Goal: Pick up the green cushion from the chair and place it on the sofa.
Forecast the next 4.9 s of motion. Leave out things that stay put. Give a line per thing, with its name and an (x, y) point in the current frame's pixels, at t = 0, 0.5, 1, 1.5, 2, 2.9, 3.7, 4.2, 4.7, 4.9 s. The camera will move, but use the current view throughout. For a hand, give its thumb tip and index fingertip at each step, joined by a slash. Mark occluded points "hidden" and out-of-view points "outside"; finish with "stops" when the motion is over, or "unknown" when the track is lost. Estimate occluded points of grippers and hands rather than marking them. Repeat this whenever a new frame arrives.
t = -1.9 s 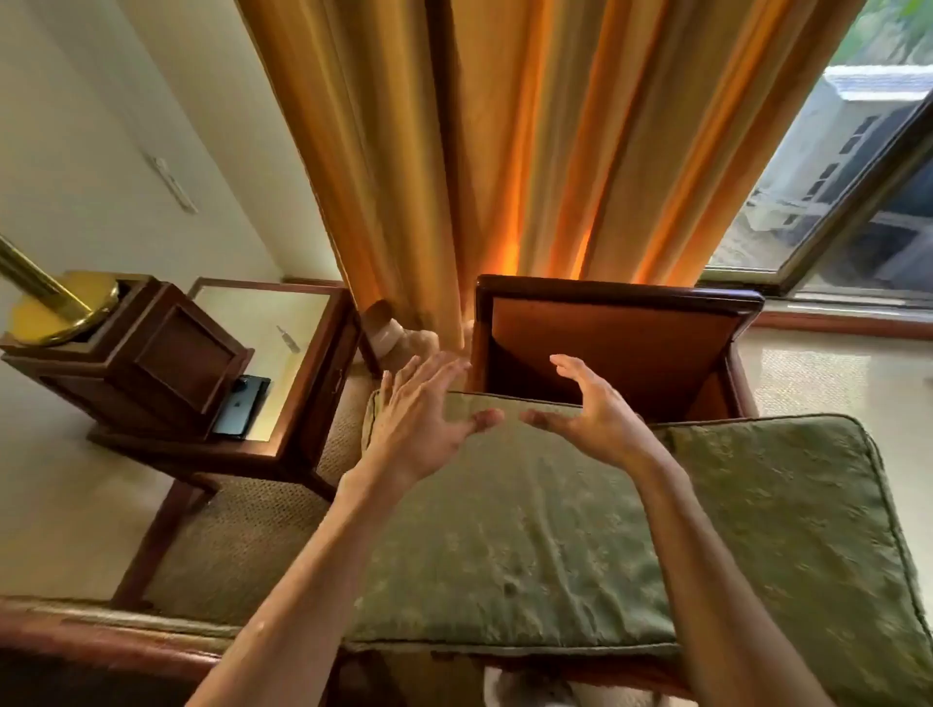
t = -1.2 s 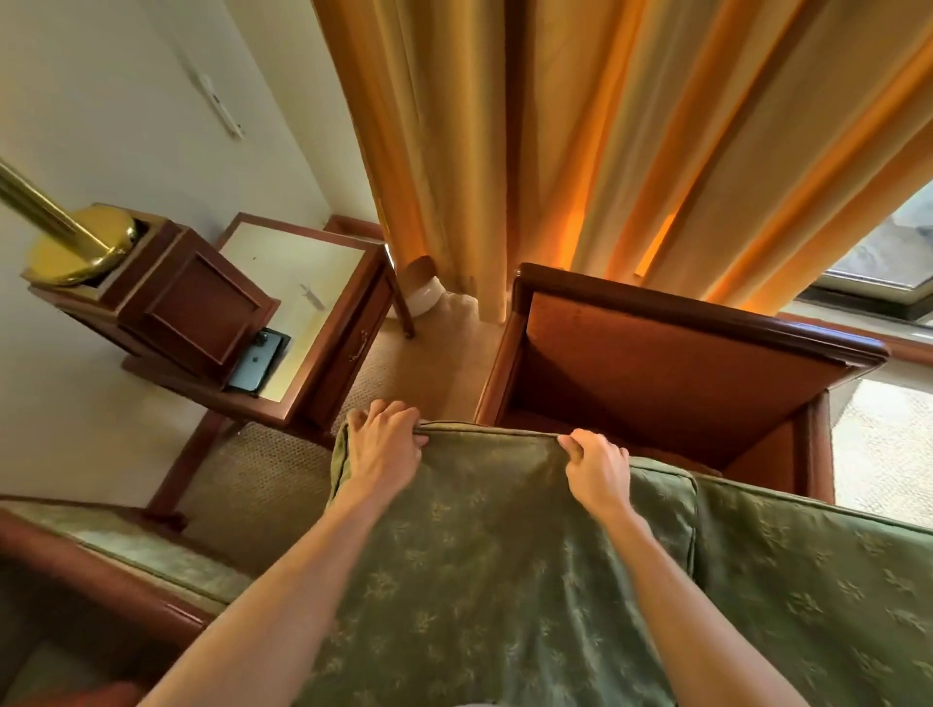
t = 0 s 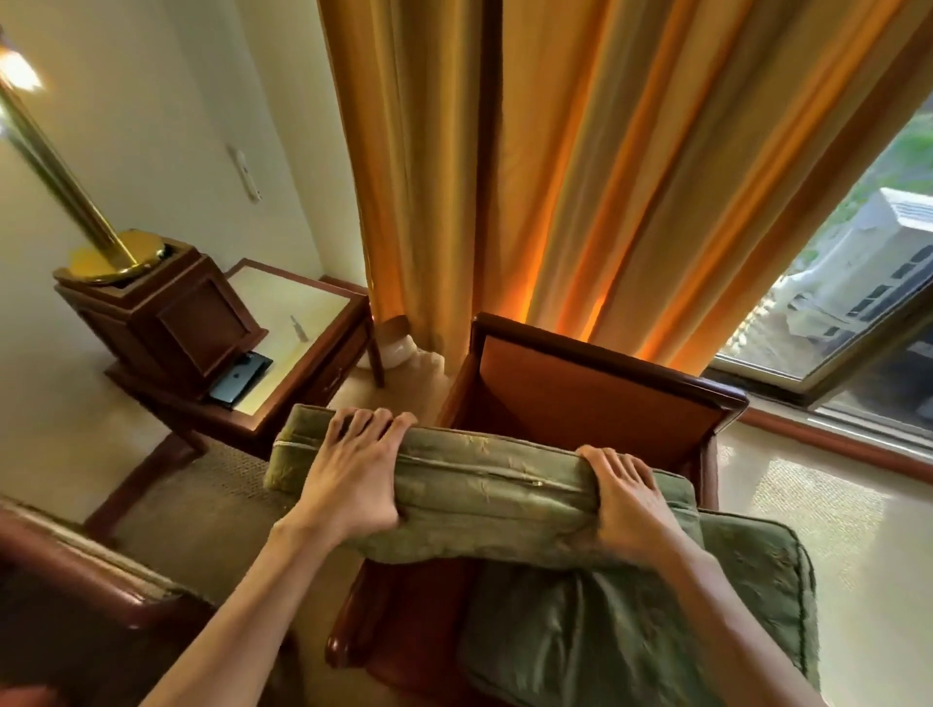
green patterned cushion: (488, 499) (470, 526) outside outside outside outside outside outside outside outside
left hand: (400, 508)/(412, 412) (363, 567)/(351, 480) outside outside outside unknown
right hand: (555, 536)/(574, 443) (524, 538)/(532, 461) outside outside outside unknown

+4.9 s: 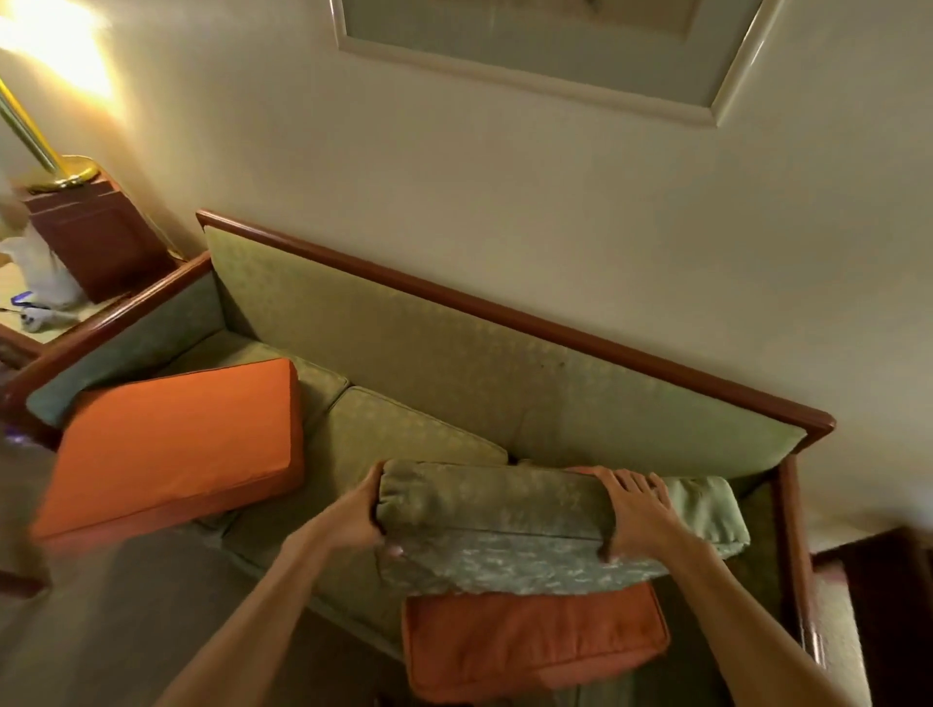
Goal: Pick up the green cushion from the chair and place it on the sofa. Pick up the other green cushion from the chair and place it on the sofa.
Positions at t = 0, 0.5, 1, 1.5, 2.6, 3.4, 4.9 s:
green patterned cushion: (539, 531) (548, 531) (454, 405) (415, 350) (415, 342) (375, 293) hidden
left hand: (402, 560)/(381, 453) (495, 560)/(490, 471) (406, 414)/(410, 353) (385, 349)/(402, 305) (385, 321)/(393, 285) (529, 358)/(530, 306) unknown
right hand: (594, 559)/(596, 466) (577, 559)/(584, 489) (476, 419)/(493, 378) (425, 354)/(459, 326) (456, 345)/(484, 318) (515, 344)/(590, 354) unknown

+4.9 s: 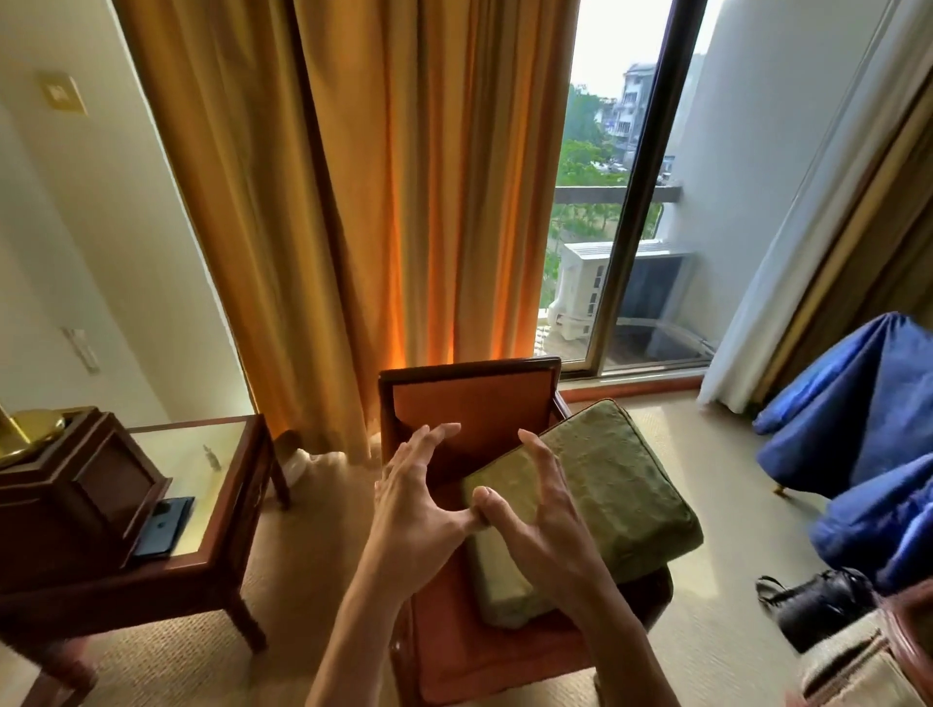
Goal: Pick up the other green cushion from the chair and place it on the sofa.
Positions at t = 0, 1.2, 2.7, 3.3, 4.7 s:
green patterned cushion: (590, 507) (571, 471) (418, 407) (293, 527) outside
left hand: (507, 504)/(463, 416) (538, 445)/(518, 425) (428, 426)/(400, 386) (250, 583)/(183, 503) unknown
right hand: (480, 491)/(518, 422) (553, 429)/(566, 429) (477, 406)/(468, 369) (344, 506)/(319, 455) outside

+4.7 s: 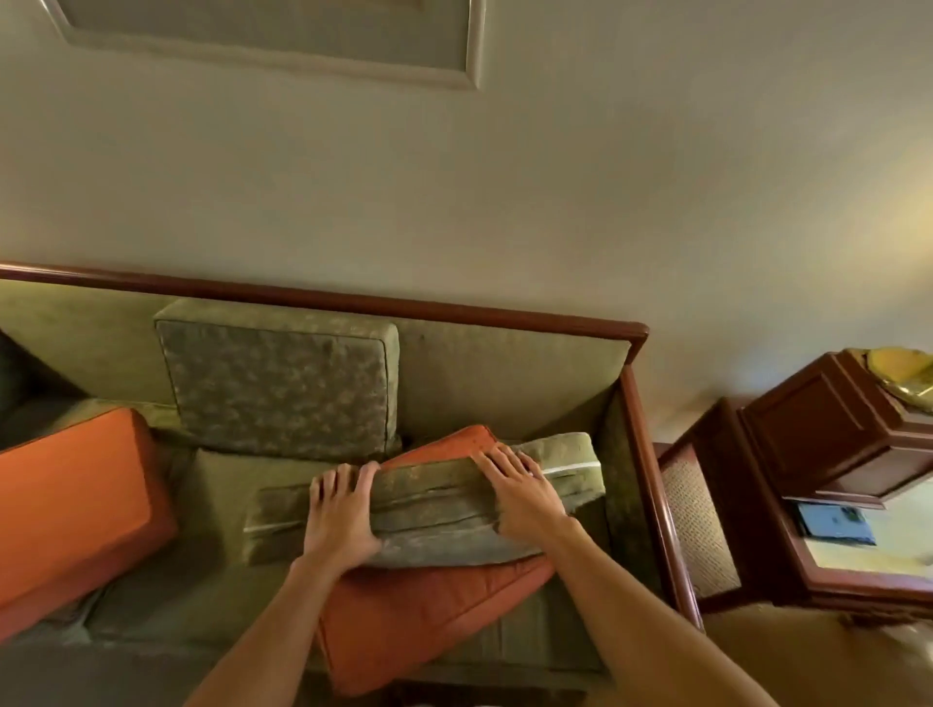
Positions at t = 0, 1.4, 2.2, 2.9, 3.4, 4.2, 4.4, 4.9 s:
green patterned cushion: (430, 507) (494, 429) (500, 436) (524, 453) (555, 449) (482, 489) (482, 473) (387, 390)
left hand: (398, 540)/(378, 458) (542, 420)/(508, 331) (431, 487)/(393, 404) (637, 472)/(679, 371) (471, 433)/(472, 329) (462, 518)/(439, 425) (451, 480)/(433, 418) (330, 399)/(325, 344)
right hand: (489, 518)/(475, 445) (534, 411)/(512, 327) (594, 444)/(566, 365) (625, 467)/(623, 394) (483, 435)/(464, 347) (537, 486)/(530, 430) (528, 463)/(523, 422) (425, 383)/(426, 346)

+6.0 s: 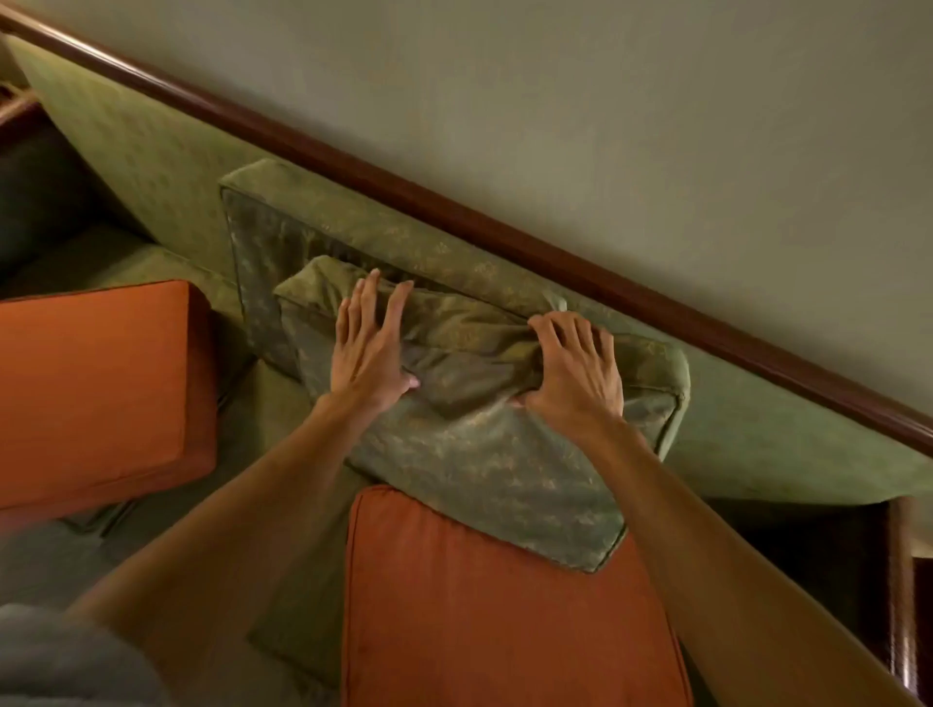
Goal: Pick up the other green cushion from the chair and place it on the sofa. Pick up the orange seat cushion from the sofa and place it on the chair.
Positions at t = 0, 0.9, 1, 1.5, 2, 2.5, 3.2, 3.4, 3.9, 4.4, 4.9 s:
green patterned cushion: (478, 408) (510, 487) (510, 487) (510, 487) (510, 487) (510, 487) (510, 487) (510, 487) (510, 487) hidden hidden
orange seat cushion: (503, 612) (503, 628) (504, 632) outside outside (555, 689) (575, 702) outside outside hidden hidden
left hand: (422, 384)/(403, 282) (490, 652)/(420, 568) (493, 670)/(424, 583) outside/(418, 677) (467, 654)/(433, 560) (503, 679)/(471, 564) outside/(532, 644) outside/(518, 659) outside unknown
right hand: (505, 397)/(533, 323) (555, 596)/(633, 560) (558, 610)/(635, 573) unknown

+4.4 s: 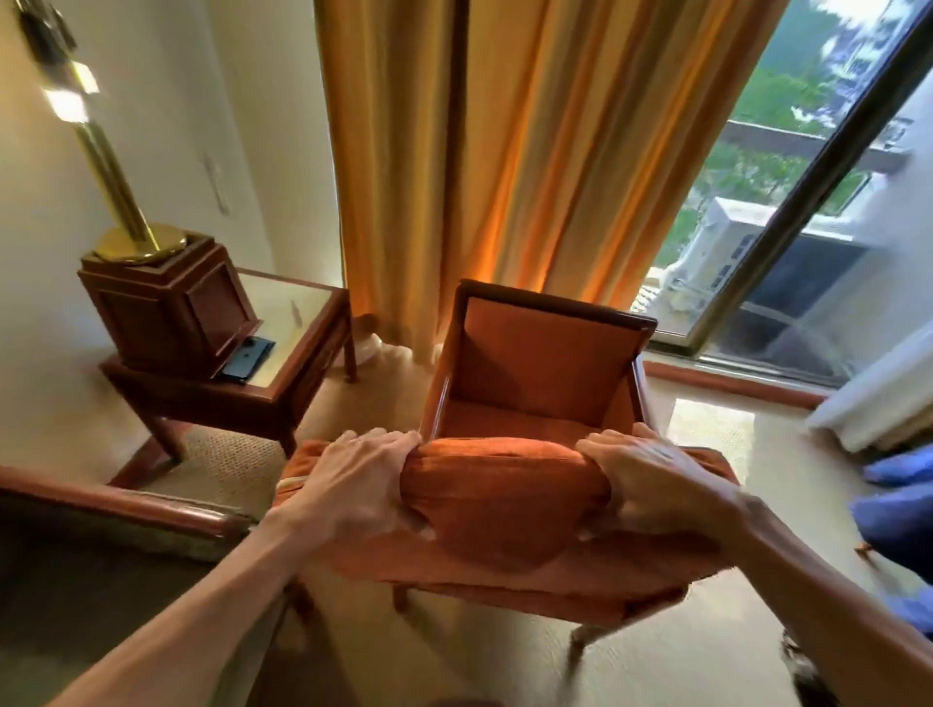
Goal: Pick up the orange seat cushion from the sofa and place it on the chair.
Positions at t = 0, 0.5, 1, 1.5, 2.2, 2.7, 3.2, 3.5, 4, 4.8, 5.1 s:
orange seat cushion: (503, 513) (582, 434) (585, 406) (619, 409) (593, 384) (595, 389) (570, 369) (528, 344) (508, 344) (571, 299) (556, 337)
left hand: (441, 535)/(424, 456) (528, 459)/(518, 409) (687, 431)/(685, 356) (671, 401)/(678, 355) (526, 383)/(539, 333) (684, 426)/(697, 360) (585, 371)/(582, 322) (457, 323)/(441, 278) (492, 353)/(505, 273) (555, 302)/(558, 267) (537, 336)/(541, 301)
right hand: (576, 536)/(579, 476) (633, 447)/(644, 400) (668, 382)/(665, 360) (685, 454)/(672, 406) (635, 390)/(637, 340) (682, 417)/(691, 375) (592, 371)/(597, 331) (542, 378)/(539, 318) (543, 376)/(542, 333) (597, 305)/(598, 279) (580, 348)/(584, 311)

